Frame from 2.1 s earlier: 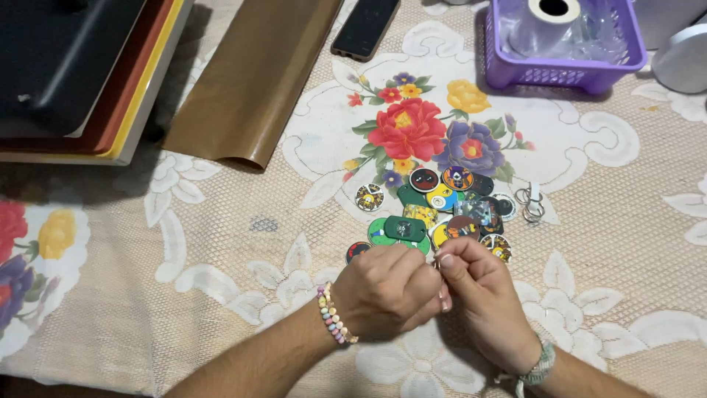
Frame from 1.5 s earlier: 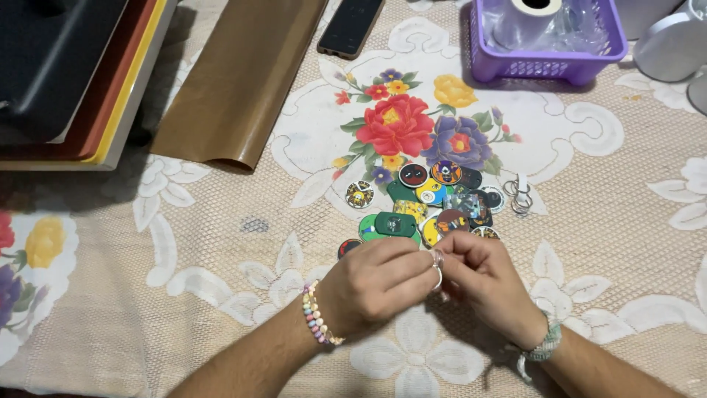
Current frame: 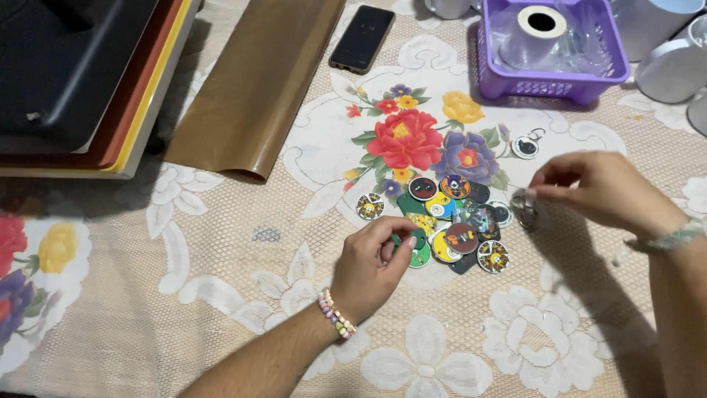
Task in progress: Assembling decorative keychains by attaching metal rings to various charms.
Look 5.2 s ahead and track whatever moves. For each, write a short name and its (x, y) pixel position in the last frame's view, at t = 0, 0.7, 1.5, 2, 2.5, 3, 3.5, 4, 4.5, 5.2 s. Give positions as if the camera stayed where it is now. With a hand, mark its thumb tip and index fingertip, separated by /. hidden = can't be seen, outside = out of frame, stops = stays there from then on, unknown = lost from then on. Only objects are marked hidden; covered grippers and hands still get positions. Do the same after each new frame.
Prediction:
dark green dog-tag charm: (415, 237) (415, 237) (415, 237) (415, 237) (415, 237) (415, 237) (409, 242) (403, 247) (401, 245) (413, 266)
metal key ring: hidden hidden hidden hidden hidden hidden (420, 275) (453, 230) (433, 252) (429, 254)
small strip of tape: (529, 193) (535, 179) outside hidden hidden hidden hidden hidden hidden hidden
left hand: (410, 242)/(416, 230) (413, 245)/(419, 235) (405, 244)/(411, 232) (406, 240)/(410, 230) (405, 246)/(407, 236) (445, 310)/(444, 282) (427, 283)/(423, 246) (408, 257)/(403, 225) (404, 250)/(408, 240) (426, 269)/(428, 267)
right hand: (530, 195)/(534, 194) (543, 192)/(536, 191) outside outside (662, 4)/outside (417, 286)/(435, 249) (421, 293)/(418, 252) (461, 235)/(451, 227) (441, 257)/(436, 254) (436, 258)/(428, 252)

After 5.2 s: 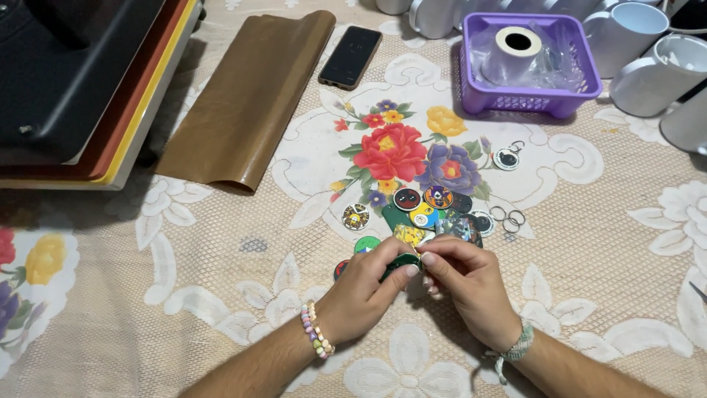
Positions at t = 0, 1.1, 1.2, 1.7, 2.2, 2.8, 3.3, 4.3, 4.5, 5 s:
dark green dog-tag charm: (402, 263) (405, 281) (413, 283) (403, 271) (418, 282) (457, 239) (557, 167) stops
metal key ring: (419, 253) (411, 271) (415, 272) (421, 270) (427, 272) (475, 217) (554, 148) stops
metal key ring: (516, 217) (516, 217) (516, 217) (516, 217) (516, 217) (516, 217) (516, 217) (437, 246) (430, 253) (419, 254)
left hand: (414, 265)/(416, 263) (411, 286)/(392, 287) (413, 287)/(395, 288) (416, 278)/(413, 272) (416, 286)/(418, 280) (426, 291)/(422, 242) (404, 259)/(406, 233) (406, 280)/(396, 259) (403, 262)/(393, 250) (404, 260)/(400, 252)
right hand: (425, 257)/(418, 251) (419, 269)/(411, 272) (419, 269)/(410, 270) (424, 273)/(422, 268) (420, 270)/(424, 281) (480, 215)/(475, 222) (556, 164)/(575, 146) (451, 252)/(433, 233) (435, 262)/(426, 248) (423, 260)/(418, 254)

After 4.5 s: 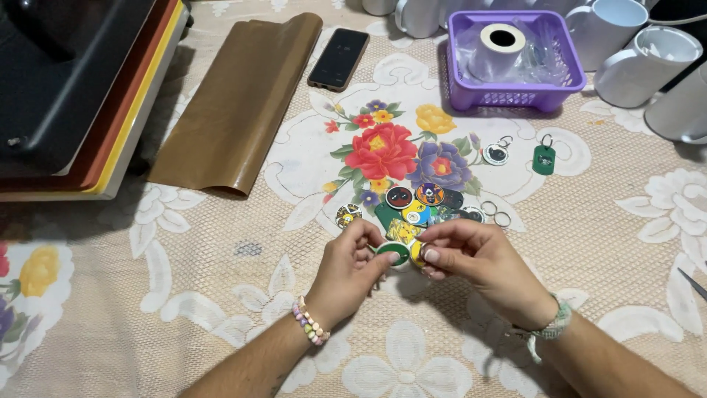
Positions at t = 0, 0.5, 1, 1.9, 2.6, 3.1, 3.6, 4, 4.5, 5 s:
bright green round charm: (392, 253) (393, 258) (394, 263) (386, 260) (393, 257) (396, 263) (394, 269) (390, 277) (393, 259) (391, 262)
metal key ring: (423, 249) (411, 251) (413, 255) (404, 251) (411, 254) (415, 261) (413, 269) (409, 273) (408, 261) (408, 274)
left hand: (397, 258)/(386, 248) (397, 256)/(393, 249) (408, 271)/(405, 251) (404, 266)/(398, 250) (402, 262)/(405, 253) (405, 270)/(409, 260) (404, 278)/(404, 270) (403, 292)/(392, 280) (398, 263)/(400, 258) (401, 267)/(403, 258)
right hand: (427, 257)/(418, 244) (416, 255)/(411, 250) (416, 257)/(410, 251) (410, 259)/(403, 252) (417, 259)/(412, 251) (418, 264)/(414, 259) (417, 272)/(415, 268) (416, 273)/(416, 274) (414, 266)/(412, 266) (422, 274)/(413, 265)

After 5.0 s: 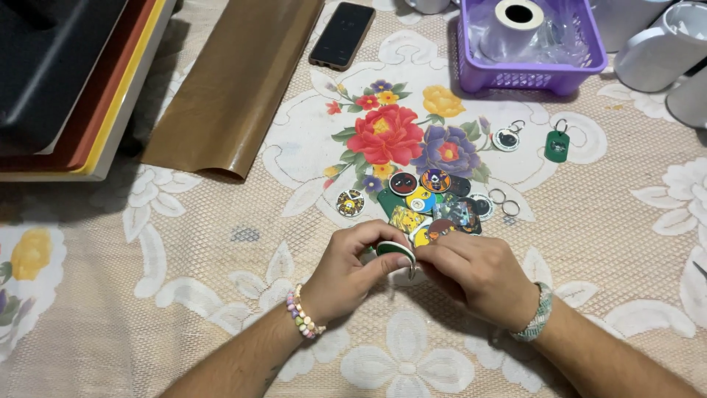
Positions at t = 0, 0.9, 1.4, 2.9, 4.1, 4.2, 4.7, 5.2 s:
bright green round charm: (395, 252) (406, 265) (406, 267) (587, 151) stops
bright green round charm: hidden hidden hidden (367, 243) (387, 263) (385, 263) (386, 257) (400, 254)
metal key ring: (413, 265) (421, 260) (424, 264) (599, 138) stops
metal key ring: (510, 207) (510, 207) (510, 207) (510, 209) (414, 251) (413, 249) (417, 256) (421, 254)
left hand: (406, 257)/(408, 248) (415, 272)/(417, 264) (418, 275)/(417, 263) (381, 256)/(362, 229) (422, 269)/(412, 263) (420, 268)/(414, 262) (416, 267)/(411, 257) (411, 259)/(415, 254)
right hand: (428, 265)/(418, 256) (424, 261)/(418, 260) (428, 262)/(425, 266) (511, 217)/(516, 207) (417, 249)/(416, 244) (416, 249)/(417, 250) (421, 254)/(414, 247) (424, 251)/(423, 252)

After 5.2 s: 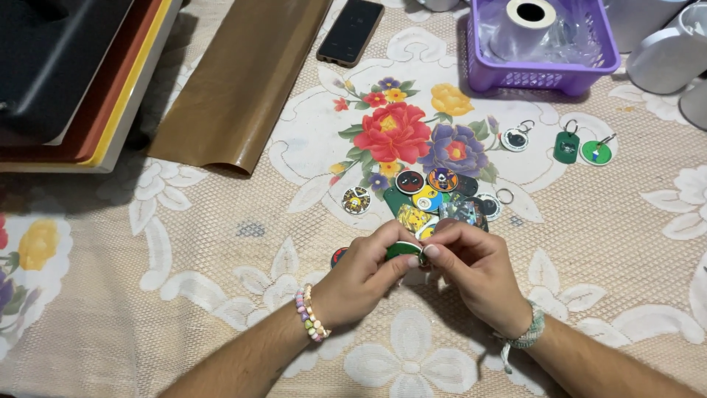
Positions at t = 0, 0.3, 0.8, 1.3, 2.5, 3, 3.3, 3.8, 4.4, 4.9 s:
bright green round charm: (404, 252) (408, 257) (409, 262) (403, 266) (423, 265) (407, 256) (408, 256) (410, 256) (618, 163) (637, 170)
black and red round charm: (338, 258) (338, 258) (338, 258) (338, 258) (338, 258) (338, 258) (338, 258) (338, 258) (338, 258) (356, 268)
metal key ring: (425, 252) (427, 252) (427, 257) (422, 264) (429, 252) (425, 253) (425, 257) (428, 254) (545, 197) (638, 151)
left hand: (415, 257)/(419, 252) (415, 259)/(417, 253) (418, 268)/(416, 259) (411, 281)/(404, 265) (413, 272)/(421, 264) (410, 260)/(416, 256) (415, 261)/(416, 254) (418, 264)/(416, 254) (362, 220)/(366, 212) (361, 271)/(352, 239)
right hand: (429, 249)/(427, 250) (430, 252)/(429, 251) (432, 257)/(430, 256) (429, 263)/(427, 266) (422, 250)/(432, 266) (427, 253)/(426, 263) (427, 257)/(428, 263) (430, 255)/(422, 263) (632, 140)/(639, 139) (533, 172)/(533, 156)

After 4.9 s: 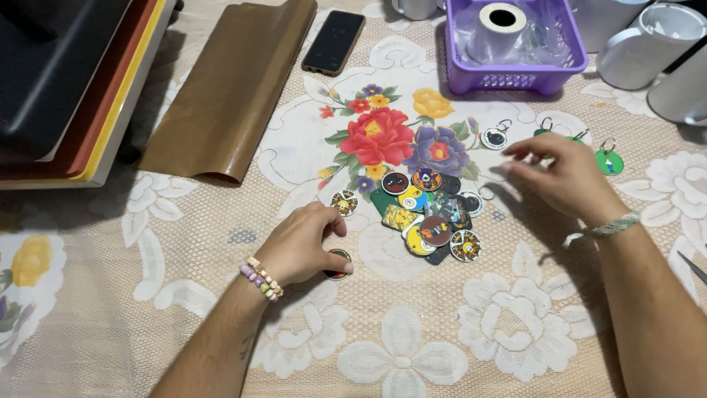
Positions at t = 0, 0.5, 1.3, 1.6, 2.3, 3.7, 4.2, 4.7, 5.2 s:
black and red round charm: (337, 263) (336, 263) (381, 248) (381, 241) (379, 248) (383, 241) (385, 241) (386, 243) (384, 257)
metal key ring: (486, 192) (485, 193) (406, 234) (405, 235) (406, 235) (404, 238) (406, 240) (407, 243) (403, 257)
left hand: (350, 271)/(339, 241) (345, 282)/(337, 251) (392, 254)/(394, 242) (392, 249)/(401, 241) (407, 256)/(404, 244) (394, 249)/(401, 244) (397, 251)/(399, 246) (399, 257)/(401, 246) (398, 275)/(386, 264)
right hand: (510, 169)/(510, 154) (486, 200)/(489, 189) (418, 234)/(406, 226) (417, 236)/(407, 233) (411, 238)/(410, 238) (416, 240)/(409, 234) (415, 247)/(408, 239) (415, 248)/(408, 241) (411, 258)/(404, 256)

